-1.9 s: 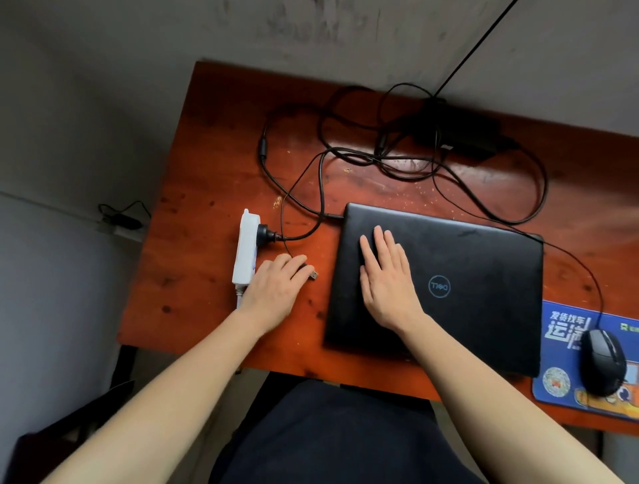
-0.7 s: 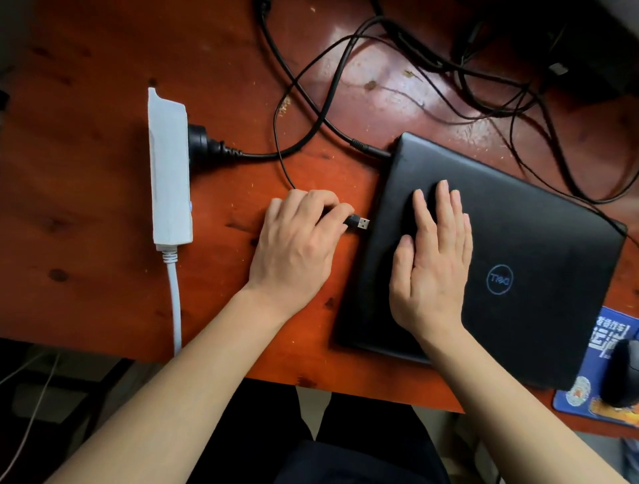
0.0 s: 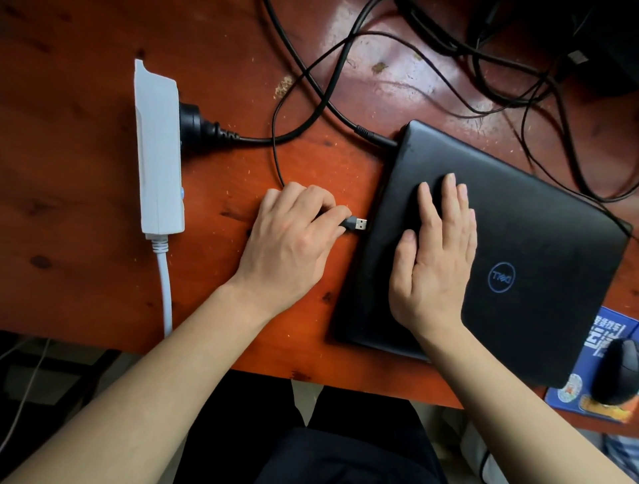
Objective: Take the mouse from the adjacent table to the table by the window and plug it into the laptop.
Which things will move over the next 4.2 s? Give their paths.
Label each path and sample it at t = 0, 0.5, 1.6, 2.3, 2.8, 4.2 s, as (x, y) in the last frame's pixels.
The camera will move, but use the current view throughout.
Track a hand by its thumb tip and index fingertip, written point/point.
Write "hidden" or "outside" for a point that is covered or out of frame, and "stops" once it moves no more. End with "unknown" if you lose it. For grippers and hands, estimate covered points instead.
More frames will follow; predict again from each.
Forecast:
black USB plug of the mouse cable: (353, 224) (352, 230) (354, 231) (349, 242) (355, 230) (355, 222)
left hand: (337, 221)/(338, 208) (337, 228)/(341, 215) (338, 224)/(341, 214) (334, 237)/(338, 225) (345, 229)/(350, 216) (342, 227)/(348, 211)

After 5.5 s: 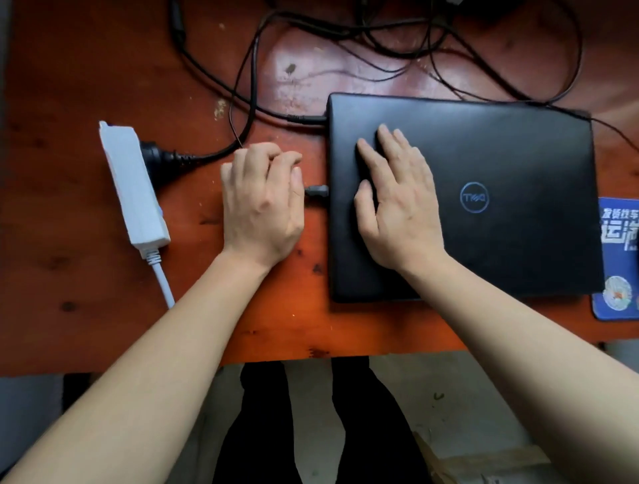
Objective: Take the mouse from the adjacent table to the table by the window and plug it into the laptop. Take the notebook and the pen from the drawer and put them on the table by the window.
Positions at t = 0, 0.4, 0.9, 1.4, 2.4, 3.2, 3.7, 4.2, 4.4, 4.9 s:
left hand: (292, 169)/(292, 158) (279, 241)/(255, 216) unknown

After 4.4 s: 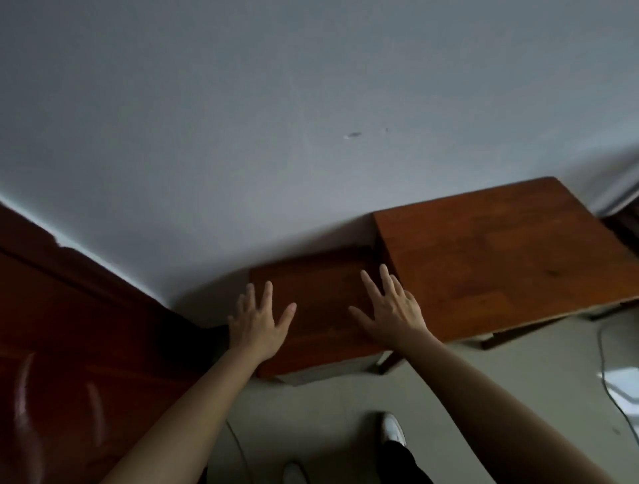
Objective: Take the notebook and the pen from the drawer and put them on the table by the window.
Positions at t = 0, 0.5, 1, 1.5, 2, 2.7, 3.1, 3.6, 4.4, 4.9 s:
wooden cabinet drawer: (324, 370) (324, 370) (324, 370) (329, 364) (331, 363) (338, 379) (336, 385) stops
grey ring-bound notebook: hidden hidden hidden hidden hidden (328, 371) (328, 371) (328, 371) (334, 380) (333, 405)
left hand: (293, 303)/(267, 280) (291, 376)/(251, 363) (292, 378)/(276, 372) (279, 387)/(272, 378) (281, 388)/(273, 372) (289, 418)/(278, 402) (286, 423)/(280, 405) (312, 392)/(293, 372) (304, 381)/(304, 386) (304, 424)/(296, 434)
right hand: (351, 304)/(367, 268) (358, 382)/(378, 365) (365, 365)/(386, 348) (359, 371)/(378, 355) (361, 364)/(393, 345) (382, 386)/(398, 379) (386, 388)/(397, 386) (356, 385)/(366, 358) (366, 370)/(376, 374) (373, 421)/(384, 426)

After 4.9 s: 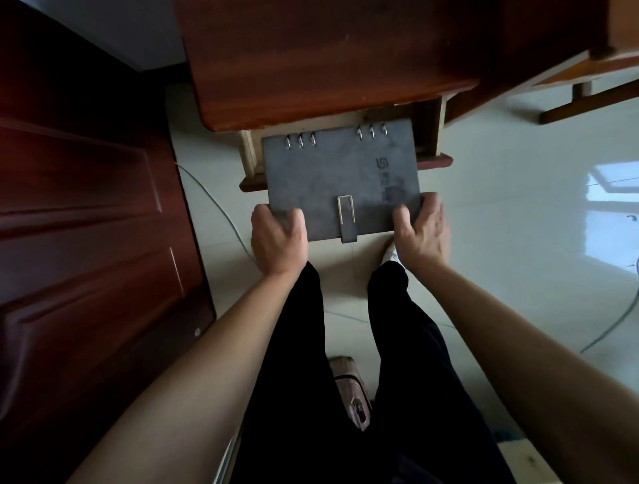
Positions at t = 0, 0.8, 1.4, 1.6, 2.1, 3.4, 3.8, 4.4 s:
wooden cabinet drawer: (344, 155) (344, 155) (344, 155) (344, 155) (344, 155) (349, 136) (348, 115) (337, 111)
grey ring-bound notebook: (341, 180) (318, 41) (319, 30) stops
black capped pen: (331, 151) (331, 151) (334, 157) (334, 160) (362, 24) (342, 55) stops
left hand: (290, 205)/(280, 216) (292, 122)/(266, 79) (272, 154)/(266, 79) (263, 156)/(267, 77) (265, 158)/(268, 77) (289, 173)/(297, 161) (304, 145)/(306, 115) (271, 44)/(269, 34)
right hand: (403, 204)/(414, 210) (377, 125)/(389, 126) (333, 157)/(339, 142) (335, 158)/(336, 154) (368, 34)/(371, 17) (414, 157)/(405, 144) (399, 126)/(401, 99) (373, 44)/(425, 1)

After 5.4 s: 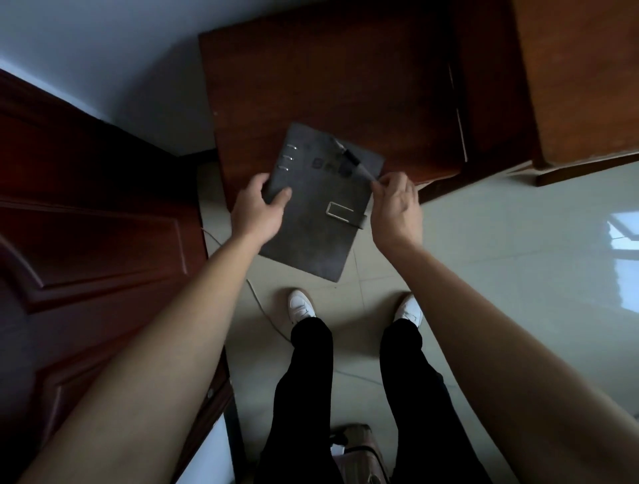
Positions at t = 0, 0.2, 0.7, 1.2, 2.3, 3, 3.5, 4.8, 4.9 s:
grey ring-bound notebook: (315, 202) (324, 218) (392, 199) outside outside hidden hidden hidden hidden
black capped pen: (361, 168) (399, 175) (533, 179) outside outside hidden hidden hidden outside
left hand: (289, 190)/(274, 178) (296, 216)/(289, 198) (336, 193)/(333, 145) unknown
right hand: (378, 183)/(383, 186) (406, 201)/(400, 188) (565, 189)/(496, 213) outside unknown

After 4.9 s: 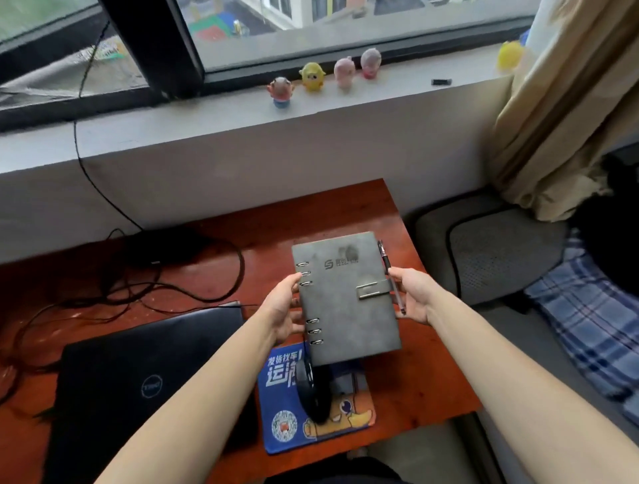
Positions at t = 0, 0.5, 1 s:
grey ring-bound notebook: (345, 296) (350, 271) (347, 272)
black capped pen: (391, 276) (390, 255) (356, 271)
left hand: (306, 275)/(318, 287) (314, 248)/(327, 262) (265, 283)/(259, 280)
right hand: (385, 271)/(376, 279) (384, 250)/(377, 250) (348, 268)/(351, 264)

